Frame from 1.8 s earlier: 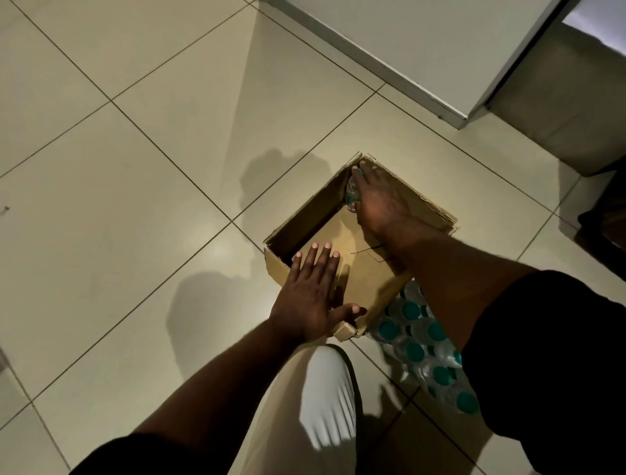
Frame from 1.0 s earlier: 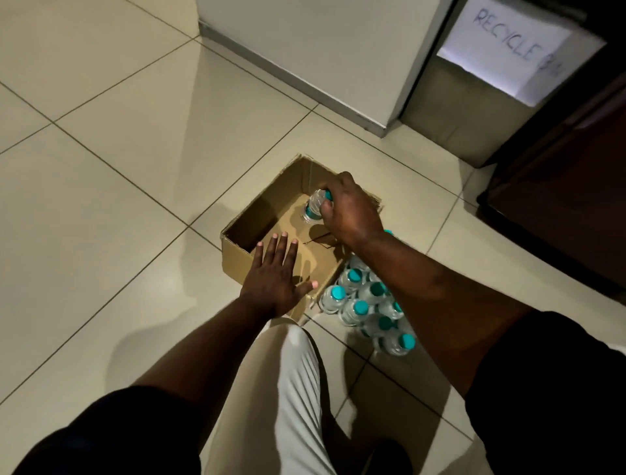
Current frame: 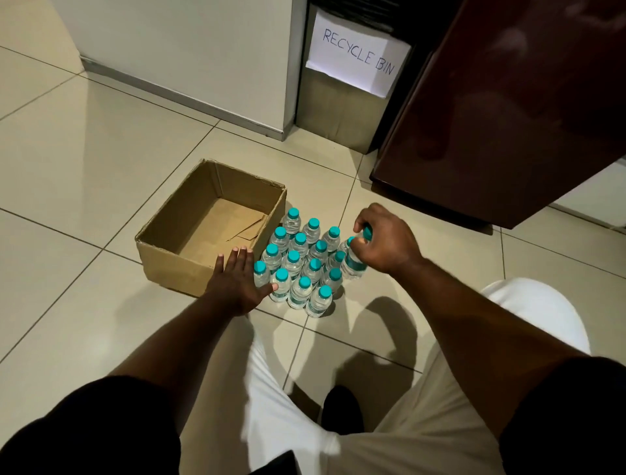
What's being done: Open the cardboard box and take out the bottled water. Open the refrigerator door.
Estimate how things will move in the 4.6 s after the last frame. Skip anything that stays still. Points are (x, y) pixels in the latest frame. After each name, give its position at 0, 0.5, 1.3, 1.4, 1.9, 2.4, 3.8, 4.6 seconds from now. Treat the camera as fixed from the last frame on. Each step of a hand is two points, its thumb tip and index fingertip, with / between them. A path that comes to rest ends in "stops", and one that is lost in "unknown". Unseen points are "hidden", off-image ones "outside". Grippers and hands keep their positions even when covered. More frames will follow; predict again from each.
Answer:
small water bottle with teal cap: (356, 255) (342, 298) stops
maroon refrigerator door: (509, 113) (509, 113) (509, 113) (509, 113) (509, 113) (509, 113) (509, 113) outside
left hand: (276, 282)/(252, 249) (273, 283)/(251, 250) (281, 276)/(260, 240) (290, 270)/(267, 230) (331, 219)/(306, 168) (432, 79)/(385, 33) unknown
right hand: (352, 246)/(356, 236) (340, 293)/(343, 283) (334, 275)/(346, 261) (334, 263)/(348, 244) (349, 206)/(375, 172) (416, 51)/(447, 26) unknown

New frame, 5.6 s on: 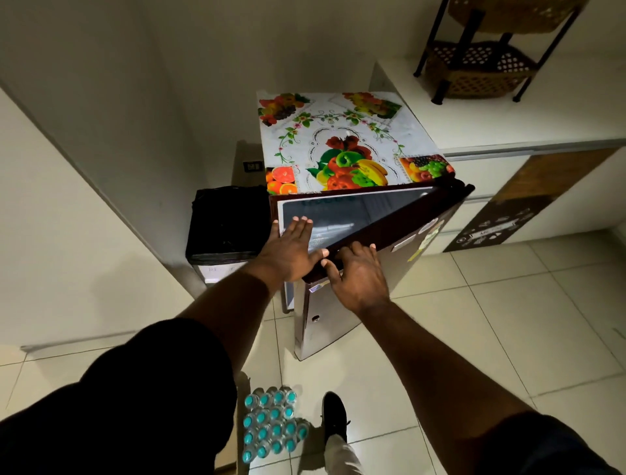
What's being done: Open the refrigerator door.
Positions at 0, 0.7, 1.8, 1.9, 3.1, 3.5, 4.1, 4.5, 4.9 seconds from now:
maroon refrigerator door: (370, 269) (384, 289) (467, 290) (476, 290) (501, 292) (501, 288) (485, 281) stops
left hand: (326, 249)/(308, 220) (386, 310)/(370, 269) (420, 264)/(398, 228) (418, 247)/(398, 213) (404, 209)/(385, 177) (407, 213)/(386, 180) (384, 260)/(359, 227) (364, 275)/(337, 245) (347, 278)/(322, 254)
right hand: (331, 264)/(338, 263) (410, 314)/(422, 297) (533, 303)/(567, 270) (533, 297)/(571, 267) (538, 261)/(582, 247) (542, 265)/(573, 247) (460, 286)/(471, 257) (419, 283)/(427, 254) (389, 270)/(394, 246)

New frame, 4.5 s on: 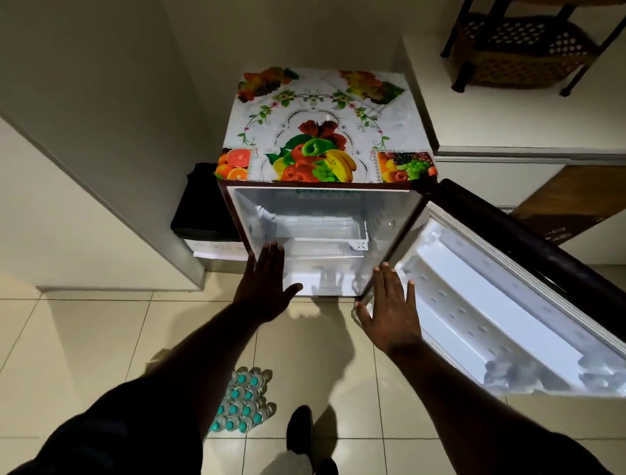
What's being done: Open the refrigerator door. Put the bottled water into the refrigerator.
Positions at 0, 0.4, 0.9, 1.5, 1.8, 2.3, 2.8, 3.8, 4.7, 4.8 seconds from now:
green-label Bisleri water bottle: (338, 188) (338, 188) (338, 188) (338, 188) (338, 188) (338, 188) (338, 188) (335, 189) (338, 217) (338, 218)
left hand: (300, 282)/(279, 244) (293, 280)/(273, 250) (305, 258)/(288, 236) (298, 256)/(285, 238) (298, 254)/(286, 236) (305, 248)/(294, 230) (305, 249)/(298, 227) (306, 237)/(297, 220) stops
right hand: (360, 302)/(380, 270) (342, 279)/(356, 254) (332, 252)/(342, 229) (322, 257)/(330, 242) (322, 254)/(328, 241) (322, 250)/(329, 237) (320, 229)/(329, 214) (336, 181)/(338, 169) (339, 208)/(343, 195) (339, 209)/(344, 197)

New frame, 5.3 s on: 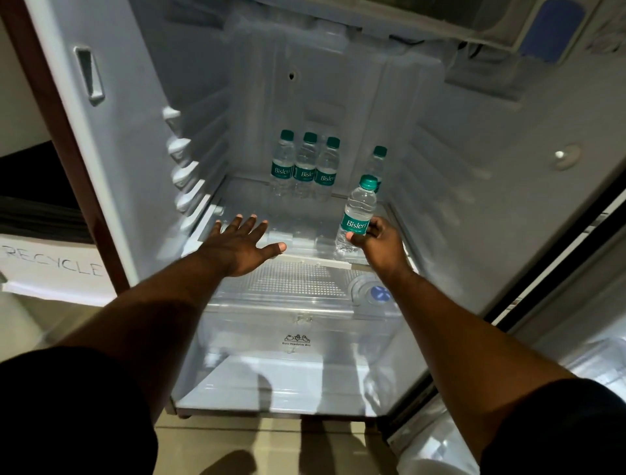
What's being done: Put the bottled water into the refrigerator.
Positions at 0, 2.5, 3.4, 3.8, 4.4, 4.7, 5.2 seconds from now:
green-label Bisleri water bottle: (375, 173) (384, 184) (392, 228) stops
right hand: (347, 235)/(358, 220) (369, 215)/(367, 215) (371, 255)/(392, 238) (369, 255)/(388, 238) (381, 255)/(398, 231) (411, 218)/(421, 202) (364, 138)/(379, 126)

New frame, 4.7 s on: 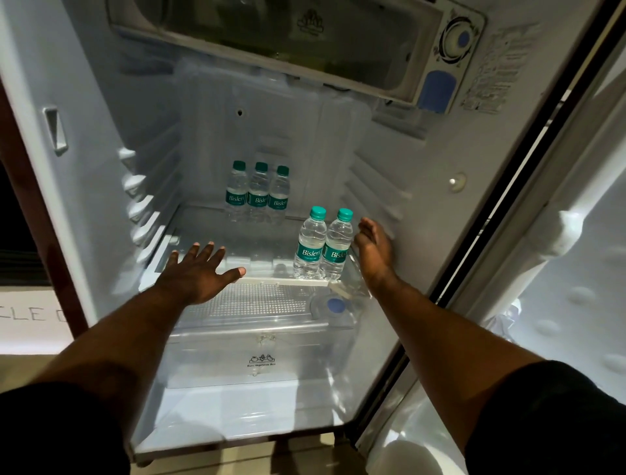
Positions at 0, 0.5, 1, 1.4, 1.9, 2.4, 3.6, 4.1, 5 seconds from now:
green-label Bisleri water bottle: (279, 195) (279, 195) (279, 195) (278, 198) (277, 216) (279, 238) (280, 244) stops
right hand: (355, 237)/(362, 222) (308, 171)/(321, 160) (282, 177)/(285, 158) (277, 180)/(279, 169) (278, 195)/(277, 185) (282, 214)/(277, 202) (285, 221)/(281, 210) (270, 190)/(271, 176) (258, 176)/(255, 166)

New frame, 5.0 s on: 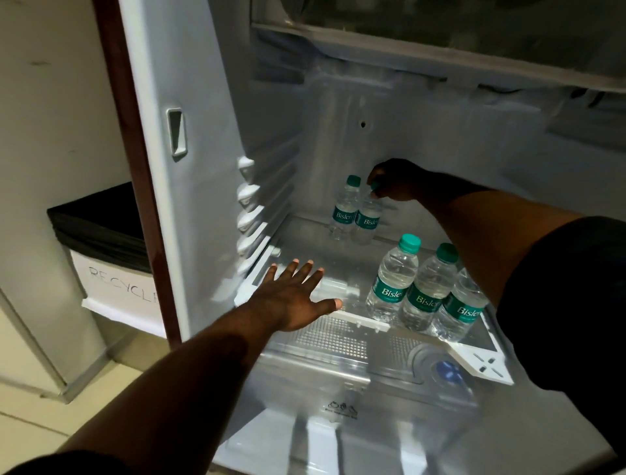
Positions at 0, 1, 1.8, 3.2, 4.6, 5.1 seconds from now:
green-label Bisleri water bottle: (369, 214) (365, 262) (359, 272) stops
green-label Bisleri water bottle: (345, 209) (345, 209) (345, 209) (345, 209) (330, 235) (328, 261)
left hand: (339, 300)/(322, 267) (340, 300)/(322, 267) (341, 327)/(321, 267) (304, 323)/(285, 254) (298, 325)/(288, 256) (299, 326)/(288, 256)
right hand: (373, 194)/(371, 181) (372, 235)/(364, 219) (366, 241)/(363, 232) (355, 195)/(364, 196) (334, 208)/(325, 194) (333, 233)/(323, 215)

